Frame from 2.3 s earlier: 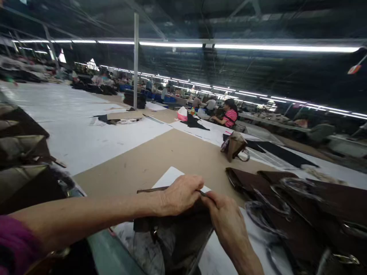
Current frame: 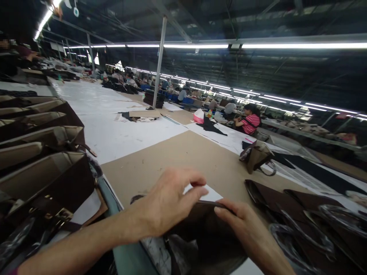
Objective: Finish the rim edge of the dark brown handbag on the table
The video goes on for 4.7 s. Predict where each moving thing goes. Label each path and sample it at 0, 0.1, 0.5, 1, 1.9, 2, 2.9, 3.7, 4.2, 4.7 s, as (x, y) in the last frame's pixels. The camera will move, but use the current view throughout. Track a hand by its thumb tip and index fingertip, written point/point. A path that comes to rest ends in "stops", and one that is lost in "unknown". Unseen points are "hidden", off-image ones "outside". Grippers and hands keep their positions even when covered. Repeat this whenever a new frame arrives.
dark brown handbag: (201, 237) (209, 245) (217, 261) (215, 251) (213, 245) (213, 246) (211, 242) (212, 242) (211, 240) (209, 239)
left hand: (205, 186)/(205, 190) (204, 211)/(208, 213) (221, 220)/(224, 224) (223, 230)/(223, 236) (218, 216)/(225, 220) (220, 217)/(224, 222) (225, 211)/(224, 219) (224, 209)/(224, 216) (222, 206)/(222, 211) (221, 205)/(223, 208)
right hand: (215, 209)/(209, 214) (220, 214)/(213, 216) (234, 237)/(225, 220) (235, 229)/(223, 218) (234, 227)/(227, 217) (234, 229)/(228, 219) (235, 219)/(228, 215) (233, 216)/(225, 215) (233, 214)/(226, 218) (230, 211)/(222, 209)

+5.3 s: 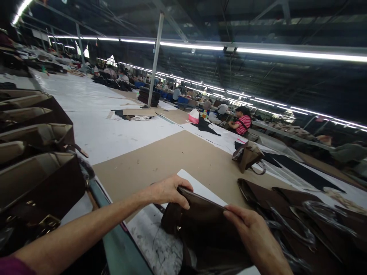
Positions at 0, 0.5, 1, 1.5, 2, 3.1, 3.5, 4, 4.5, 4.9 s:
dark brown handbag: (205, 233) (202, 228) (202, 232) (203, 234) (206, 239) (205, 238) (205, 238) (204, 238) (205, 243) (205, 244)
left hand: (187, 209)/(191, 198) (184, 204)/(187, 203) (187, 195)/(179, 202) (188, 191)/(197, 196) (194, 196)/(204, 201) (214, 202)/(214, 206) (213, 204)/(215, 209) (210, 204)/(209, 209) (201, 204)/(200, 209) (201, 204)/(197, 209)
right hand: (225, 210)/(221, 213) (222, 210)/(220, 212) (222, 209)/(219, 213) (223, 212)/(222, 221) (224, 205)/(229, 225) (221, 200)/(227, 220) (221, 209)/(220, 220) (220, 208)/(221, 220) (212, 211)/(223, 223) (218, 220)/(221, 225)

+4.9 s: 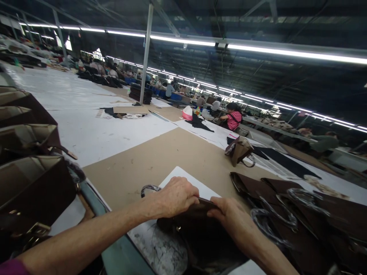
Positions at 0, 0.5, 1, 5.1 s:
dark brown handbag: (201, 237) (199, 236) (196, 234) (210, 230)
left hand: (196, 200)/(193, 204) (188, 201)/(190, 208) (178, 199)/(180, 206) (186, 192)/(191, 196)
right hand: (213, 213)/(216, 217) (196, 203)/(192, 208) (195, 203)/(200, 215) unknown

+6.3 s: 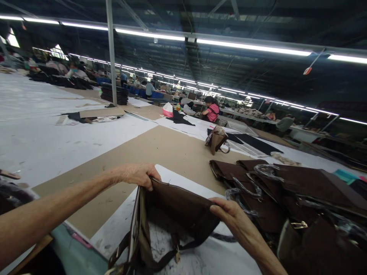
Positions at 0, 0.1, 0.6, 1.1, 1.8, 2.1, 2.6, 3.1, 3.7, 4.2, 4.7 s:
left hand: (150, 190)/(156, 194) (150, 190)/(156, 194) (155, 190)/(159, 193) (158, 187)/(159, 192) (158, 187)/(158, 191) (158, 188)/(159, 192) (158, 189)/(159, 192) (159, 189)/(159, 192) (164, 193)/(160, 191) (164, 188)/(156, 192) (178, 188)/(174, 190)
right hand: (210, 206)/(204, 212) (210, 203)/(205, 211) (207, 200)/(212, 213) (206, 199)/(205, 201) (181, 199)/(184, 186) (184, 194)/(186, 192) (176, 188)/(176, 189) (169, 186)/(172, 188) (166, 184)/(168, 191) (208, 203)/(210, 210) (206, 203)/(209, 213)

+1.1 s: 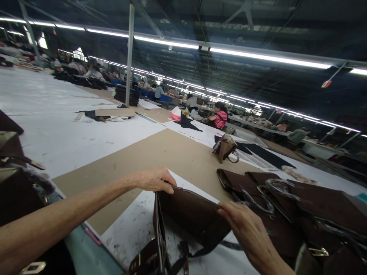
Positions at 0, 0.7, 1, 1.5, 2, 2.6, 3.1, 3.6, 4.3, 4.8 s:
dark brown handbag: (185, 225) (178, 227) (178, 227) (178, 228) (175, 226) (178, 232) (182, 233) (184, 231) (179, 231) (197, 241)
left hand: (171, 193)/(171, 198) (171, 192)/(170, 196) (170, 193)/(170, 197) (171, 194)/(171, 197) (171, 194)/(171, 197) (175, 199)/(172, 196) (176, 193)/(168, 196) (190, 196)/(185, 197) (187, 194)/(184, 198) (203, 192)/(204, 185)
right hand: (218, 210)/(216, 212) (193, 207)/(195, 194) (195, 202)/(196, 200) (187, 195)/(187, 196) (182, 192)/(183, 195) (178, 190)/(180, 197) (221, 214)/(221, 222) (218, 214)/(220, 225) (197, 199)/(200, 206) unknown

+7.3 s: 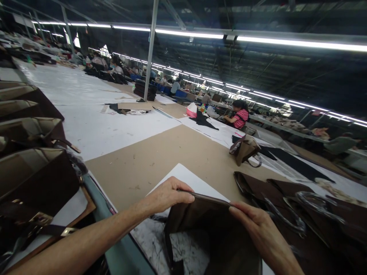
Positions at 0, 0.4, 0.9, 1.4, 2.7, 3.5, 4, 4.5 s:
dark brown handbag: (213, 235) (213, 236) (211, 236) (210, 234) (209, 238) (206, 236) (206, 241) (201, 241)
left hand: (193, 200)/(196, 202) (192, 199)/(194, 203) (192, 205)/(194, 202) (198, 200)/(193, 200) (209, 200)/(206, 204) (196, 198)/(197, 205) (189, 201)/(191, 209) (185, 199)/(186, 208)
right hand: (229, 208)/(223, 207) (229, 207)/(224, 209) (228, 208)/(224, 210) (229, 205)/(227, 215) (228, 203)/(226, 211) (202, 197)/(206, 209) (202, 202)/(204, 214) (190, 201)/(198, 213)

